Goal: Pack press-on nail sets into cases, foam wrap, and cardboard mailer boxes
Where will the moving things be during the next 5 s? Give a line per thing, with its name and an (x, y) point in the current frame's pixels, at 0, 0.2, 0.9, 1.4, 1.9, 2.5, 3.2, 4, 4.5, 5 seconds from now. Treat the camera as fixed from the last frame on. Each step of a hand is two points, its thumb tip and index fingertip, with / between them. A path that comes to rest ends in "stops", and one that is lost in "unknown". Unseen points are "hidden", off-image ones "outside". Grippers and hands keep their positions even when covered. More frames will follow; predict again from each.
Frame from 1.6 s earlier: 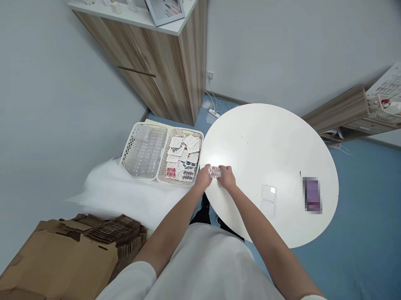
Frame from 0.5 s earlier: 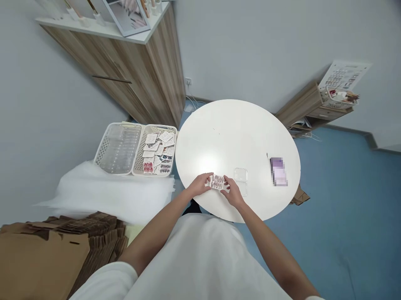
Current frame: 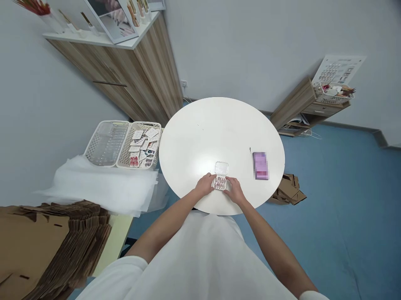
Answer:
press-on nail set card: (220, 182) (221, 182) (221, 182) (220, 182) (225, 180) (234, 184) (235, 182) (235, 181) (228, 179) (204, 176)
clear plastic hinged case: (221, 178) (222, 177) (221, 177) (221, 177) (224, 175) (234, 178) (236, 178) (234, 180) (228, 179) (204, 176)
left hand: (213, 190)/(217, 177) (216, 189)/(218, 177) (214, 188)/(218, 175) (214, 186)/(216, 186) (218, 182)/(218, 177) (228, 185)/(226, 179) (228, 184)/(226, 178) (228, 183)/(226, 181) (223, 184)/(221, 181) (199, 180)/(197, 178)
right hand: (225, 191)/(225, 178) (227, 190)/(226, 177) (227, 189)/(226, 177) (229, 186)/(228, 179) (233, 184)/(233, 177) (244, 174)/(240, 172) (245, 174)/(241, 170) (241, 180)/(239, 171) (235, 185)/(234, 181) (209, 181)/(211, 177)

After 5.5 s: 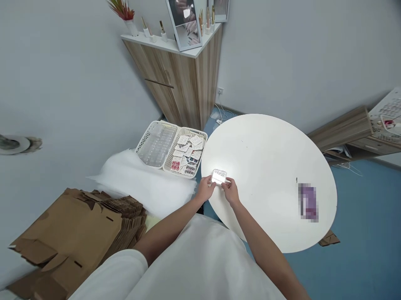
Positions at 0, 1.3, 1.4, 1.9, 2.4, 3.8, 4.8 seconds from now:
press-on nail set card: (219, 178) hidden hidden (213, 165) stops
clear plastic hinged case: (219, 177) (213, 165) stops
white foam wrap sheet: (145, 182) (145, 182) (145, 182) (145, 182) (145, 182) (204, 181) (253, 190)
left hand: (216, 183)/(213, 176) (213, 176)/(205, 167) (212, 179)/(204, 170) (182, 208)/(179, 200) (164, 207)/(155, 194) (196, 190)/(181, 182) (241, 199)/(238, 184)
right hand: (223, 183)/(226, 179) (217, 173)/(221, 167) (218, 176)/(223, 169) (194, 201)/(193, 198) (166, 195)/(165, 188) (225, 200)/(224, 187) (264, 221)/(263, 209)

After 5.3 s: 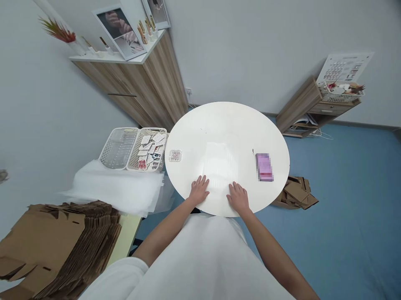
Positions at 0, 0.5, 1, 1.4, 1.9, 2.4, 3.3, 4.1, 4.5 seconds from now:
press-on nail set card: (175, 155) (175, 155) (175, 155) (187, 159) (204, 166) (209, 173) (219, 187) stops
clear plastic hinged case: (175, 155) (175, 155) (175, 155) (176, 156) (204, 165) (220, 185) stops
left hand: (208, 192)/(209, 181) (204, 189)/(204, 178) (177, 164)/(169, 157) (175, 163)/(170, 157) (199, 172)/(198, 164) (214, 191)/(215, 183) (209, 200)/(212, 196) (207, 192)/(209, 193) (207, 188)/(210, 185)
right hand: (230, 195)/(229, 185) (226, 192)/(226, 182) (185, 168)/(187, 160) (182, 167)/(182, 156) (214, 177)/(211, 165) (233, 196)/(227, 186) (226, 199)/(225, 200) (231, 200)/(230, 201) (230, 195)/(230, 193)

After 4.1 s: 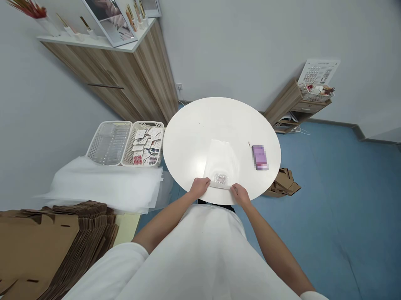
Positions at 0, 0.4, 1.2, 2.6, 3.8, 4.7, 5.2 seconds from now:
left hand: (209, 184)/(210, 184) (208, 180)/(211, 177) (216, 192)/(218, 185) (206, 176)/(206, 175) (218, 182)/(218, 176) (205, 170)/(205, 164) (214, 181)/(221, 169)
right hand: (233, 189)/(231, 191) (231, 185)/(230, 184) (223, 192)/(223, 189) (230, 172)/(229, 173) (224, 183)/(224, 178) (229, 168)/(232, 164) unknown

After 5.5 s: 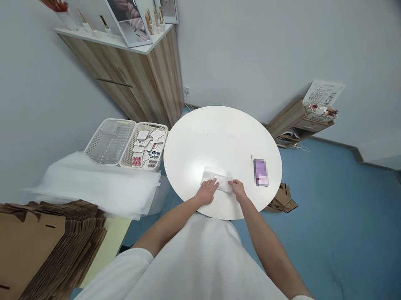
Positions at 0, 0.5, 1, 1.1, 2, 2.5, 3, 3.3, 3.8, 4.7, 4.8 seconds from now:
white foam wrap sheet: (219, 181) (213, 181) (215, 180) (216, 181) (218, 180) (218, 181) (215, 191) (217, 186) stops
left hand: (213, 196)/(221, 185) (207, 188)/(199, 180) (209, 185)/(203, 179) (212, 188)/(211, 183) (214, 188)/(218, 187) (214, 192)/(219, 188) (213, 197)/(216, 191) (215, 188)/(212, 184) (212, 186)/(209, 181) (208, 187)/(205, 184) (210, 186)/(208, 183)
right hand: (229, 182)/(228, 184) (222, 187)/(223, 182) (220, 188)/(222, 183) (219, 188)/(220, 184) (220, 185)/(220, 187) (218, 197)/(217, 185) (219, 198)/(218, 195) (221, 186)/(220, 186) (221, 185)/(223, 181) (226, 193)/(225, 185) (223, 192)/(223, 184)

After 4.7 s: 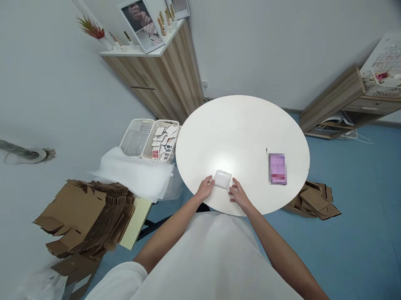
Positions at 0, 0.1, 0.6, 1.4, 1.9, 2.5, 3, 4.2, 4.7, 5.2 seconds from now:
white foam wrap sheet: (222, 179) (223, 179) (201, 161) (189, 147) (188, 148) (188, 148) (188, 148) (188, 148) (188, 148) hidden
flat cardboard mailer box: (72, 214) (72, 214) (72, 214) (72, 214) (72, 214) (72, 214) (78, 212) (49, 215) (67, 185) (171, 167)
left hand: (213, 180)/(212, 177) (216, 179)/(215, 176) (195, 163)/(195, 161) (184, 160)/(181, 149) (174, 184)/(175, 175) (111, 212)/(111, 206) (92, 225)/(90, 220) (54, 237)/(53, 228) (49, 223)/(57, 218) (146, 182)/(151, 178)
right hand: (232, 187)/(233, 179) (229, 186)/(231, 178) (203, 167)/(207, 160) (190, 155)/(194, 150) (187, 171)/(188, 168) (135, 193)/(136, 190) (102, 193)/(99, 191) unknown

